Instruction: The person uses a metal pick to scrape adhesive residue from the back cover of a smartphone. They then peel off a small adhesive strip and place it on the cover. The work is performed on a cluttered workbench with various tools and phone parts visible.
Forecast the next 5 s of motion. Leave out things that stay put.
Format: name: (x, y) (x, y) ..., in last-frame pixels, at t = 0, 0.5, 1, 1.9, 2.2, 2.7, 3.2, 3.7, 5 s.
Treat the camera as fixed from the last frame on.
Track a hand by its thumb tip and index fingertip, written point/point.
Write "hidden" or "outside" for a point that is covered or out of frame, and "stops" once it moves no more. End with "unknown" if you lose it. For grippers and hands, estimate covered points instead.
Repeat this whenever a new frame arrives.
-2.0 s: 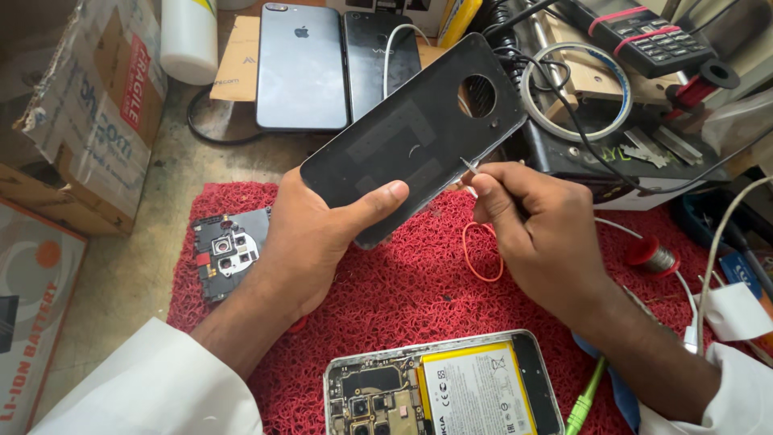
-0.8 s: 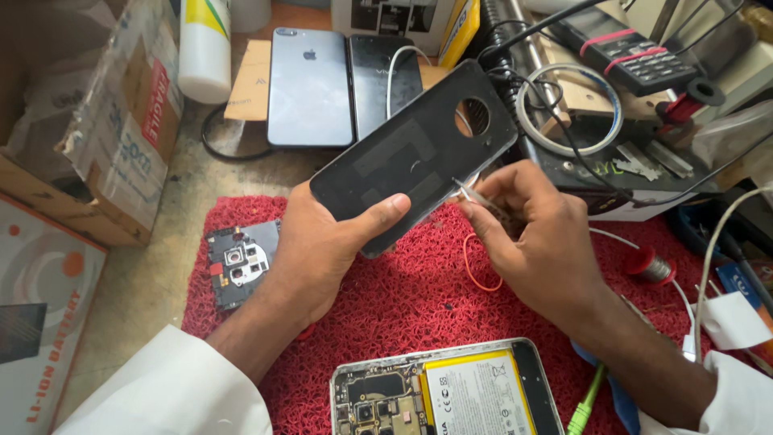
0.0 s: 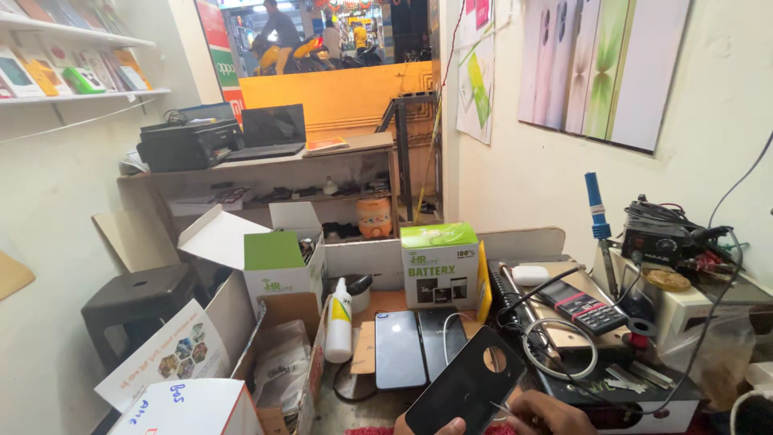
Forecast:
black smartphone back cover: (466, 387) (478, 393) (481, 392) stops
thin metal pick: (510, 413) (520, 424) (519, 425) (519, 421) (522, 423) (521, 419) (525, 420) (527, 425) (521, 411)
left hand: (460, 419)/(456, 380) (470, 427)/(465, 394) (471, 428)/(466, 395) (474, 423)/(462, 396) (474, 423)/(465, 397) (473, 423)/(464, 392) (473, 421)/(468, 392) (472, 425)/(470, 398) (475, 419)/(469, 411)
right hand: (512, 420)/(517, 406) (515, 428)/(521, 415) (512, 430)/(517, 420) (514, 421)/(519, 414) (517, 423)/(516, 415) (512, 421)/(523, 418) stops

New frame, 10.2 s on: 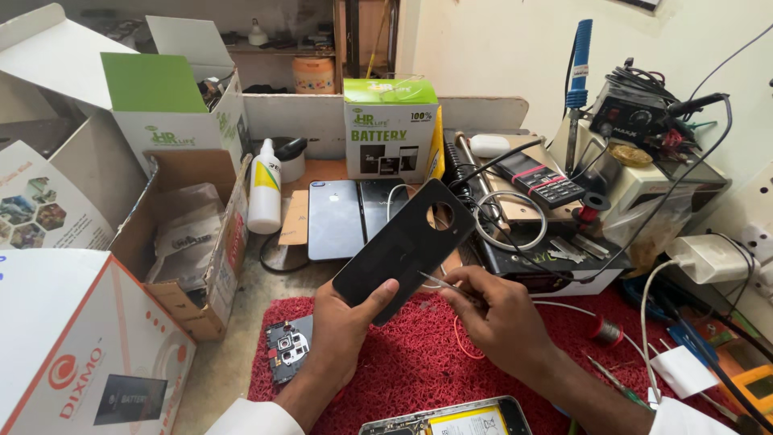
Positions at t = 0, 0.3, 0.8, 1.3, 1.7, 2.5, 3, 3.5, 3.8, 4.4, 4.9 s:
black smartphone back cover: (403, 251) (406, 252) (406, 251) (409, 259) (407, 273) (413, 279) (405, 280) stops
left hand: (395, 286)/(391, 274) (396, 288)/(393, 273) (395, 287)/(393, 272) (400, 293)/(398, 280) (389, 284)/(408, 293) (412, 322)/(409, 295) (403, 331)/(401, 281) (405, 329)/(401, 285) (405, 323)/(402, 280) stops
right hand: (446, 298)/(449, 286) (445, 294)/(448, 291) (443, 295)/(445, 290) (444, 295)/(445, 285) (449, 288)/(450, 279) (448, 293)/(454, 277) (441, 299)/(443, 287) (445, 307)/(442, 298) (445, 306)/(440, 297) (441, 313)/(444, 293) (436, 316)/(442, 295)

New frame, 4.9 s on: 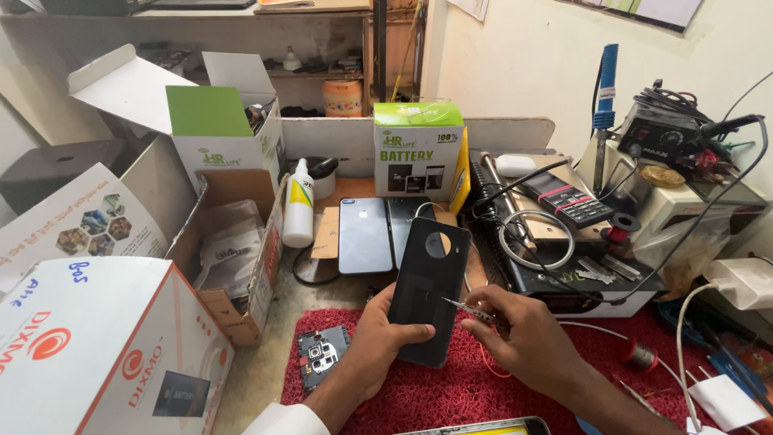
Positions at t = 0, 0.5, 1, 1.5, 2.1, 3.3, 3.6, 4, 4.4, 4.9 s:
thin metal pick: (471, 311) (469, 312) (462, 309) (462, 311) (473, 317) (459, 309) (460, 320) (466, 324) (456, 321) (459, 321)
right hand: (464, 327)/(470, 307) (469, 317)/(464, 303) (470, 317)/(467, 307) (469, 319)/(464, 307) (461, 329)/(455, 294) (471, 322)/(471, 312) (456, 325)/(460, 316) stops

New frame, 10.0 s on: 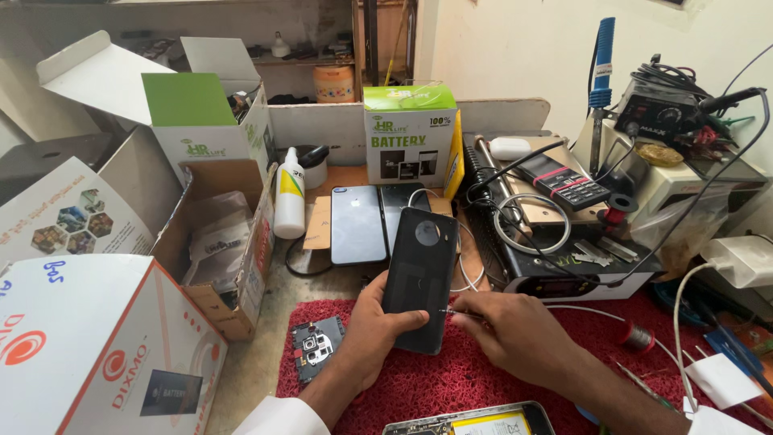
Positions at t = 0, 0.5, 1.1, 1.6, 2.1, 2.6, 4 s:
thin metal pick: (455, 312) (464, 313) (458, 314) (453, 314) (452, 316) (459, 316) (463, 334)
left hand: (426, 317)/(418, 272) (427, 318)/(419, 272) (426, 319)/(420, 275) (426, 319)/(418, 273) (425, 319)/(419, 275) (423, 324)/(414, 281) (421, 331)/(418, 289)
right hand: (457, 324)/(454, 308) (457, 328)/(455, 304) (453, 321)/(452, 306) (455, 320)/(456, 312) (454, 323)/(453, 312) (457, 327)/(457, 311) (452, 337)/(450, 325)

